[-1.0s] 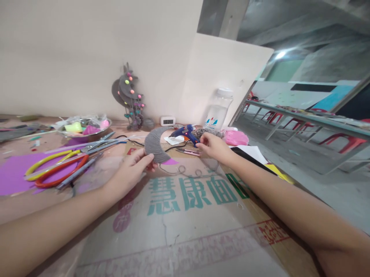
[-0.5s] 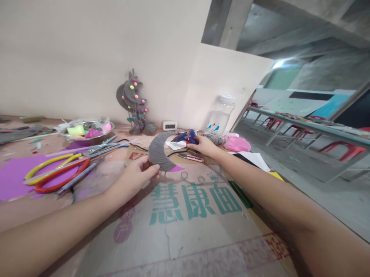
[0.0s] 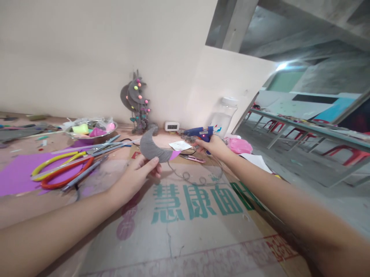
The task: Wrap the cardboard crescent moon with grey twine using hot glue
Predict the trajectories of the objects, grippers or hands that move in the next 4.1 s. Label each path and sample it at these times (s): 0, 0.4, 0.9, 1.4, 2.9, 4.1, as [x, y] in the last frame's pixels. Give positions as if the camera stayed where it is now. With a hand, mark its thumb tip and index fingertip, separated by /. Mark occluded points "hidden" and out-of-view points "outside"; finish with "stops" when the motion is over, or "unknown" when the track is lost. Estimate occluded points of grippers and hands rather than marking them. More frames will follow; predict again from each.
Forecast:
twine-wrapped cardboard crescent moon: [149, 148] [153, 149] [154, 157] [148, 151] stops
blue hot glue gun: [200, 134] [208, 148] [204, 157] [201, 166] [197, 171] [198, 168]
left hand: [160, 157]/[159, 165] [160, 159]/[162, 169] [168, 167]/[166, 172] [160, 154]/[158, 164] stops
right hand: [195, 140]/[195, 143] [196, 155]/[196, 155] [191, 164]/[192, 165] [195, 172]/[193, 176] [189, 178]/[185, 165] [189, 174]/[186, 165]

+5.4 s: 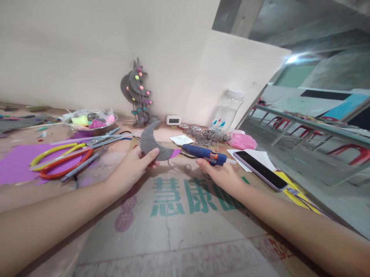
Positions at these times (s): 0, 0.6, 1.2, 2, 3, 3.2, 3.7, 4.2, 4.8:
twine-wrapped cardboard crescent moon: [149, 142] [147, 142] [147, 142] [148, 143] [152, 144] [152, 145] [153, 149] [163, 158] [162, 156]
blue hot glue gun: [203, 155] [203, 160] [203, 159] [201, 157] [192, 134] stops
grey twine strand: [185, 168] [185, 168] [185, 168] [185, 168] [185, 168] [185, 168] [173, 180] [181, 166] [186, 163]
left hand: [161, 150]/[159, 157] [161, 148]/[159, 155] [161, 147]/[158, 155] [160, 149]/[158, 156] [163, 150]/[160, 157] [163, 149]/[161, 156] [162, 152]/[153, 136] [172, 178]/[167, 165] [172, 173]/[161, 165]
right hand: [197, 158]/[199, 165] [195, 165]/[194, 167] [195, 164]/[195, 166] [194, 163]/[192, 161] [192, 138]/[194, 136] [206, 135]/[207, 133] [174, 178]/[175, 180] [185, 164]/[185, 167] [191, 161]/[191, 164]

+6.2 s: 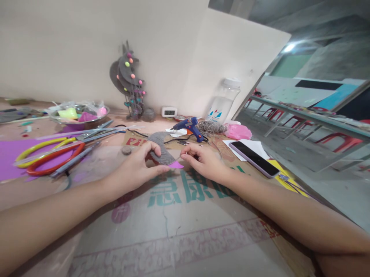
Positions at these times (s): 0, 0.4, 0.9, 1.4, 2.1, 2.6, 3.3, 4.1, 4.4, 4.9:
twine-wrapped cardboard crescent moon: [161, 149] [161, 149] [162, 149] [161, 147] [160, 150] [158, 149] [159, 148] [156, 141] stops
left hand: [169, 165]/[158, 157] [169, 165]/[158, 158] [168, 167]/[158, 158] [157, 148]/[158, 158] [168, 165]/[165, 153] [168, 164]/[164, 154] [169, 166]/[163, 157] [158, 152]/[159, 142] [159, 155]/[157, 147] [161, 157]/[158, 150]
right hand: [182, 156]/[183, 159] [183, 156]/[178, 156] [179, 156]/[170, 155] [174, 168]/[177, 171] [174, 167]/[178, 170] [179, 160]/[180, 162] [180, 156]/[180, 157] [180, 155]/[182, 157] [179, 155]/[177, 153] [175, 164]/[173, 152]

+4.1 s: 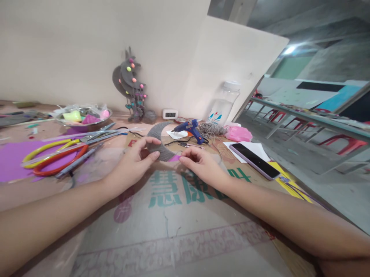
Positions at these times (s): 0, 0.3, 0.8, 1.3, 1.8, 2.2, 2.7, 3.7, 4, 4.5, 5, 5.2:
twine-wrapped cardboard crescent moon: [157, 143] [157, 142] [159, 141] [161, 144] [160, 144] [161, 144] [163, 146] [161, 145] [163, 145] [160, 157] [154, 146] [154, 144]
grey twine strand: [180, 155] [180, 154] [181, 154] [181, 158] [179, 157] [179, 157] [180, 160] [174, 153] [177, 157] [177, 162] [191, 144] [190, 144]
left hand: [159, 153]/[160, 144] [160, 156]/[158, 148] [162, 159]/[159, 151] [162, 161]/[161, 154] [162, 159]/[160, 152] [162, 160]/[160, 152] [162, 162]/[161, 154] [162, 152]/[161, 133] [167, 158]/[165, 151] [172, 169]/[174, 165] [167, 159]/[165, 157] [168, 155]/[162, 154]
right hand: [180, 157]/[182, 158] [179, 157]/[178, 155] [176, 165]/[174, 154] [176, 165]/[177, 166] [179, 158]/[176, 158] [179, 159]/[178, 159] [180, 160]/[180, 164] [182, 164]/[170, 153] [178, 164]/[172, 158] [177, 168]/[176, 166] [199, 139]/[200, 133] [196, 142]/[195, 137]

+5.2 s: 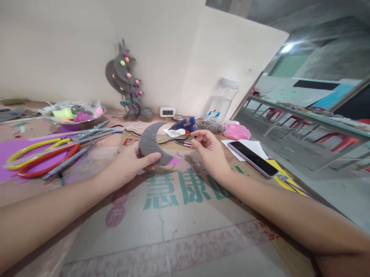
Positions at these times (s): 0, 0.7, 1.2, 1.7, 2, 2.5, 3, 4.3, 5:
twine-wrapped cardboard crescent moon: [149, 143] [150, 143] [150, 143] [149, 143] [150, 143] [150, 143] [156, 148] stops
small pink thread snips: [186, 143] [186, 143] [186, 143] [186, 143] [186, 143] [187, 144] [193, 139] [168, 164] [166, 165]
grey twine strand: [186, 142] [185, 144] [189, 137] [190, 138] [190, 164] [190, 164] [190, 164] hidden hidden
left hand: [164, 154]/[158, 153] [163, 155]/[159, 155] [163, 156]/[158, 157] [163, 159]/[159, 158] [163, 157]/[161, 154] [162, 156]/[161, 154] [160, 151]/[162, 144] [157, 150]/[156, 147] [157, 150]/[154, 148]
right hand: [193, 140]/[193, 135] [187, 147]/[185, 140] [195, 138]/[195, 134] [197, 136]/[192, 135] [195, 145]/[188, 142] [190, 146]/[187, 143] [201, 139]/[192, 136] [178, 166]/[174, 162] [177, 167]/[173, 162]

